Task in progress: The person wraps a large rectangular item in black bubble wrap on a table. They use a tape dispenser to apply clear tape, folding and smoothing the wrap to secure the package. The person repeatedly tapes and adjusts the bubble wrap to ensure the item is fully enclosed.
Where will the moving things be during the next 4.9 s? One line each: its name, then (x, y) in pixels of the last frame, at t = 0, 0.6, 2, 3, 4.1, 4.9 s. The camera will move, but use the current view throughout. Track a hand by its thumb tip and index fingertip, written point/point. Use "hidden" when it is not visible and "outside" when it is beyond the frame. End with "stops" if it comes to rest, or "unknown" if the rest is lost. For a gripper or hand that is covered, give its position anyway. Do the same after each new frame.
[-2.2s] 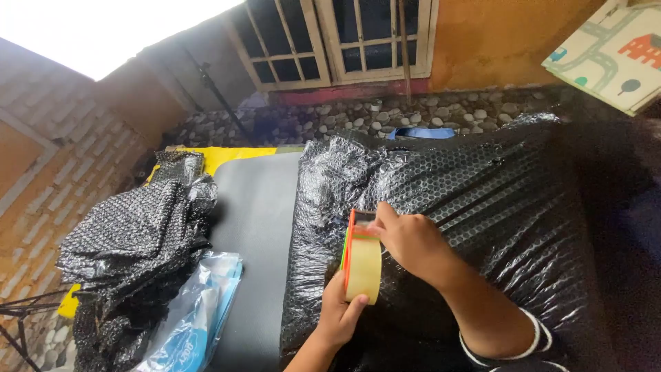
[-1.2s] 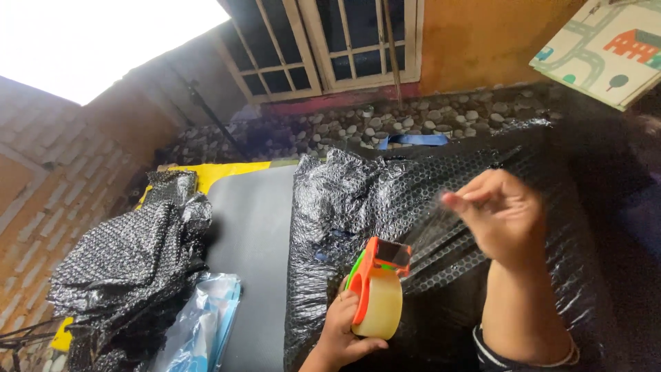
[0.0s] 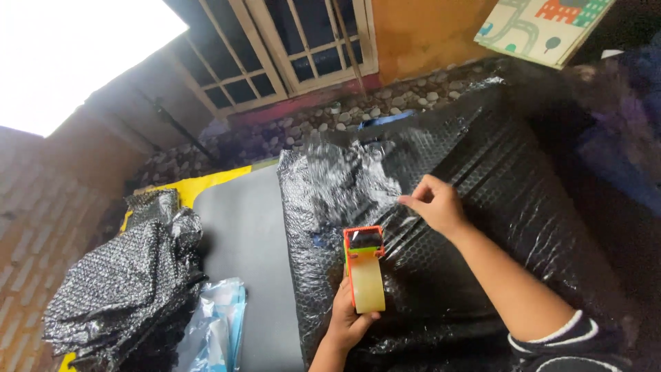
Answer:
orange tape dispenser with clear tape roll: (365, 272) (358, 272) (219, 308) stops
large package in black bubble wrap: (434, 243) (434, 243) (430, 237) (428, 215) (420, 222) (418, 226)
strip of clear tape: (388, 205) (397, 113) (352, 193) (312, 194) (333, 179) (318, 206)
left hand: (377, 312)/(376, 300) (368, 311)/(371, 290) (340, 269)/(319, 218) (339, 245)/(335, 220) (321, 232)/(319, 233) (300, 216)/(311, 212)
right hand: (400, 199)/(419, 202) (404, 127)/(400, 122) (365, 243)/(344, 194) (325, 224)/(310, 193) (366, 169)/(331, 172) (345, 174)/(331, 204)

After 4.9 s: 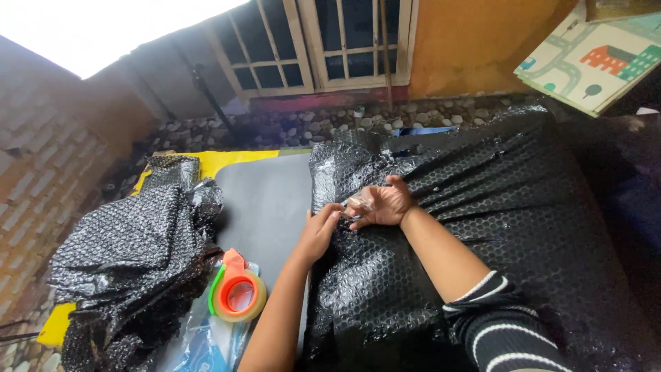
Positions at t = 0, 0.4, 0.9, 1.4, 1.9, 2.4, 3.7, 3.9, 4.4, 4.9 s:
strip of clear tape: (357, 204) (358, 206) (360, 208) (352, 210) (350, 211) (348, 209) (346, 215) (345, 214) (347, 215) (346, 221)
left hand: (335, 210)/(344, 208) (345, 199)/(352, 192) (345, 207)/(351, 208) (345, 212)/(341, 219) (331, 215)/(334, 222) (343, 216)/(338, 220) (337, 236)/(330, 227) (334, 237)/(327, 228) (335, 238)/(328, 229) (339, 229)/(329, 229)
right hand: (391, 176)/(371, 204) (391, 179)/(375, 207) (392, 184)/(377, 210) (381, 203)/(365, 210) (360, 205)/(367, 208) (364, 211)/(365, 202) (362, 210)/(364, 206) (356, 207)/(363, 205) (362, 209)/(366, 210) (360, 224)/(367, 214)

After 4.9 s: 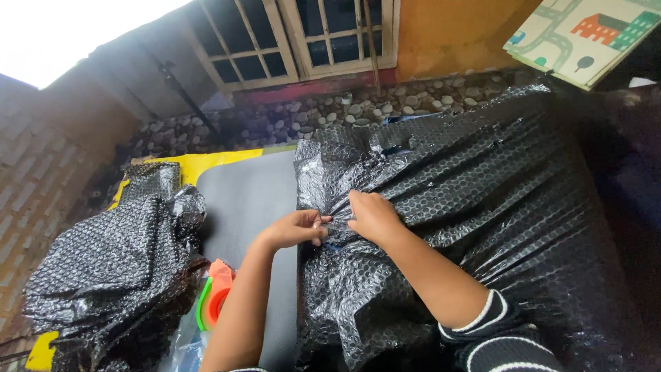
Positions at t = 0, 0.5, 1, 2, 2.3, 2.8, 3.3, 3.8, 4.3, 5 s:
large package in black bubble wrap: (442, 236) (450, 241) (450, 242) (460, 252) (466, 258) (475, 259) (481, 258) (467, 247) (463, 243) (468, 255)
strip of clear tape: (337, 224) (332, 225) (333, 237) (352, 257) (405, 286) stops
left hand: (329, 234)/(318, 234) (322, 229)/(315, 227) (321, 228)/(317, 227) (321, 224)/(304, 226) (340, 241)/(336, 217) (363, 270)/(328, 225) (342, 307)/(323, 265) (371, 366)/(352, 301) (377, 276)/(348, 237) (353, 354)/(335, 301)
right hand: (351, 225)/(358, 215) (345, 224)/(344, 226) (339, 227)/(339, 227) (348, 294)/(352, 239) (348, 302)/(352, 239) (369, 246)/(366, 215) (416, 318)/(395, 253) (363, 284)/(362, 231) (369, 279)/(363, 235) outside/(472, 297)

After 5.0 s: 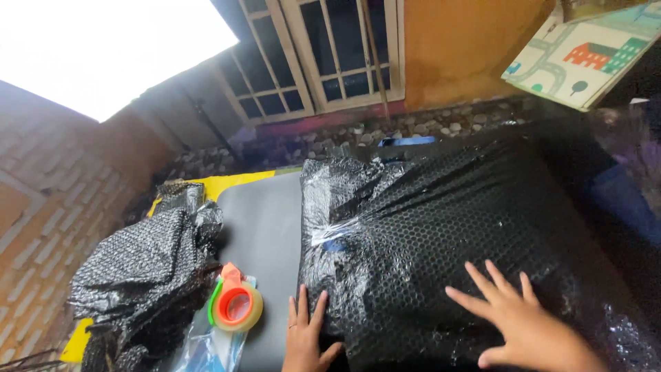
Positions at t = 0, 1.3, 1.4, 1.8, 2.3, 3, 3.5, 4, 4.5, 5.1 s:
large package in black bubble wrap: (444, 253) (445, 239) (443, 236) (442, 241) (450, 214) (456, 222) (424, 237) (440, 225) (440, 232) (449, 242)
strip of clear tape: (335, 231) (335, 231) (335, 231) (335, 231) (407, 262) (473, 274) (512, 219) (503, 189) stops
left hand: (340, 345)/(324, 294) (336, 345)/(336, 343) (338, 346)/(338, 341) (305, 300)/(293, 282) outside (390, 318)/(380, 278) (340, 283)/(333, 254) (336, 292)/(301, 250) (316, 306)/(295, 281) (265, 323)/(215, 297)
right hand: (484, 371)/(448, 291) (411, 315)/(402, 298) (411, 330)/(404, 306) (446, 358)/(431, 328) (532, 257)/(565, 236) (548, 331)/(585, 279) (494, 313)/(488, 281) (456, 325)/(467, 297) outside/(466, 360) (471, 364)/(452, 343)

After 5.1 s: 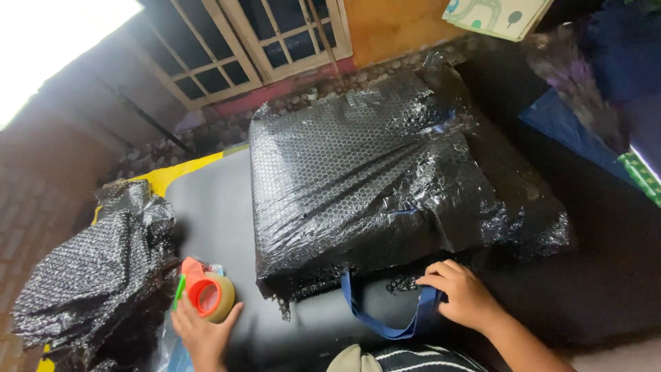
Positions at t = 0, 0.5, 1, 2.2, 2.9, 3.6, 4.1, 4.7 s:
orange tape dispenser with clear tape roll: (206, 292) (196, 295) (360, 298) (405, 283) (406, 300) (418, 309) (418, 308) (406, 309)
short piece of clear tape: hidden hidden hidden hidden hidden (454, 269) (459, 286) outside
left hand: (239, 307)/(179, 293) (209, 302)/(177, 305) (368, 336)/(329, 284) (410, 322)/(399, 309) (418, 342)/(403, 304) (415, 348)/(394, 328) (412, 343)/(398, 327) (393, 340)/(386, 306)
right hand: (437, 299)/(419, 284) (420, 328)/(409, 275) (429, 290)/(412, 269) (427, 258)/(425, 254) (430, 290)/(451, 298) (447, 255)/(466, 256) (459, 280)/(477, 285) outside

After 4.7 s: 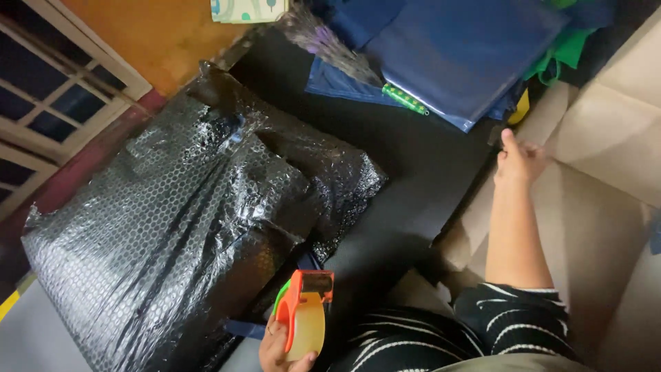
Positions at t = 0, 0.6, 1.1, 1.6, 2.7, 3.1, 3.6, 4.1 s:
short piece of clear tape: (499, 137) (484, 147) hidden hidden hidden hidden hidden hidden
short piece of clear tape: hidden hidden hidden hidden (314, 248) (306, 259) (346, 248) (480, 161)
left hand: (309, 350)/(283, 328) (319, 348)/(299, 327) (317, 351)/(289, 329) (323, 347)/(308, 338) (314, 351)/(309, 333) (317, 356)/(314, 338) (318, 356)/(313, 344) (316, 351)/(315, 326)
right hand: (505, 131)/(519, 150) (490, 150)/(512, 157) (307, 287)/(304, 267) (309, 281)/(313, 282) (310, 247)/(325, 234) (296, 257)/(316, 238) (348, 235)/(366, 236) (486, 160)/(501, 180)

